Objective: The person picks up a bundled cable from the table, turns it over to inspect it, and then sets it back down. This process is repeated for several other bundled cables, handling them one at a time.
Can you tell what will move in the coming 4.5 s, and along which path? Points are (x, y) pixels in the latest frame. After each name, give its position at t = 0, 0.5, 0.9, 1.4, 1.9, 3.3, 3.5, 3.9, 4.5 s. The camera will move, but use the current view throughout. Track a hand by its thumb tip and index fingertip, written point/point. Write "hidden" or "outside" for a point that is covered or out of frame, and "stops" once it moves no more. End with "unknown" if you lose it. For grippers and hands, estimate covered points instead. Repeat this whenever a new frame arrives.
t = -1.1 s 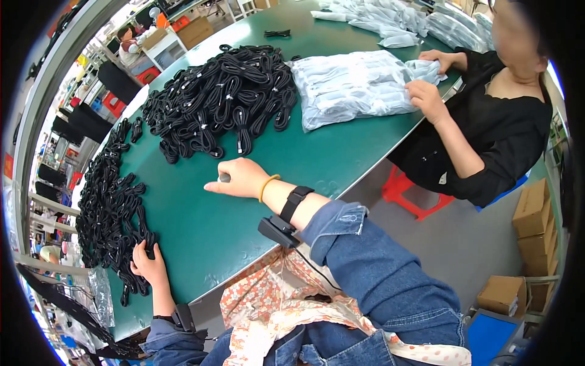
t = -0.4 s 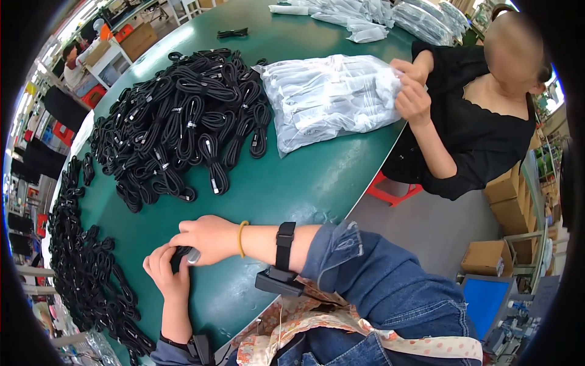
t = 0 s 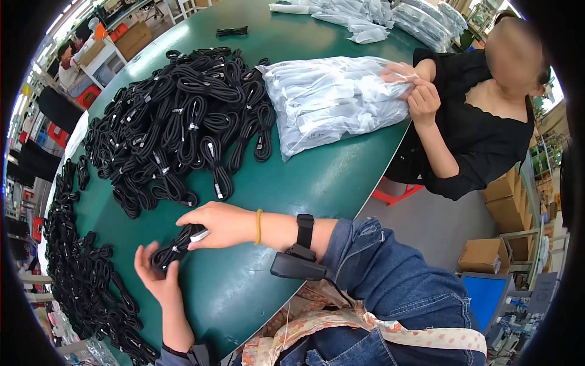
bundled black cable: (175, 248) (167, 245) (167, 249) (180, 263) (168, 248) (93, 236) (101, 92) hidden hidden
gray and white marker: (198, 236) (192, 230) (196, 226) (208, 216) (207, 214) (202, 205) (202, 198) (205, 201) (205, 196)
left hand: (173, 260)/(149, 248) (159, 256)/(149, 236) (159, 259)/(153, 245) (169, 278)/(163, 263) (173, 266)/(155, 254) (90, 259)/(72, 243) (103, 117)/(67, 105) (104, 226)/(69, 221) (120, 277)/(109, 269)
right hand: (192, 249)/(182, 228) (189, 246)/(184, 228) (188, 244)/(183, 232) (189, 227)/(199, 240) (186, 215)/(177, 208) (190, 215)/(197, 218) (192, 213)/(197, 213) (196, 215)/(200, 215) (195, 208)/(198, 209)

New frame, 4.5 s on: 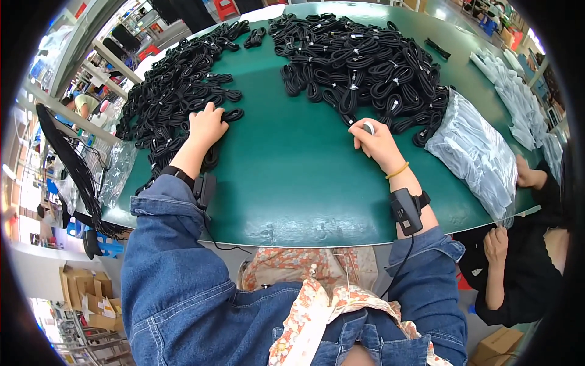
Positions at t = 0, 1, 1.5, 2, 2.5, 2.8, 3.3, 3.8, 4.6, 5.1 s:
bundled black cable: (222, 117) (298, 144) (298, 144) (302, 144) (295, 141) (299, 140) (311, 181) (429, 41) hidden hidden
bundled black cable: (219, 134) (219, 134) (219, 134) (219, 134) (219, 134) (219, 134) (216, 137) (214, 140) (304, 137) (301, 140)
gray and white marker: (367, 129) (355, 138) (354, 137) (352, 139) (348, 138) (352, 137) (334, 155) (377, 121) (349, 135) (340, 142)
left hand: (223, 123)/(221, 110) (300, 155)/(292, 139) (301, 153)/(291, 141) (298, 150)/(290, 125) (281, 140)/(284, 135) (280, 141)/(284, 140) (234, 120)/(232, 116) (219, 154)/(206, 143) (292, 149)/(286, 130) (279, 147)/(274, 132)
right hand: (353, 129)/(352, 133) (333, 145)/(325, 122) (331, 140)/(323, 121) (341, 121)/(325, 133) (330, 133)/(323, 147) (328, 132)/(323, 145) (322, 158)/(328, 167) (370, 101)/(359, 101) (329, 133)/(322, 123) (321, 145)/(318, 132)

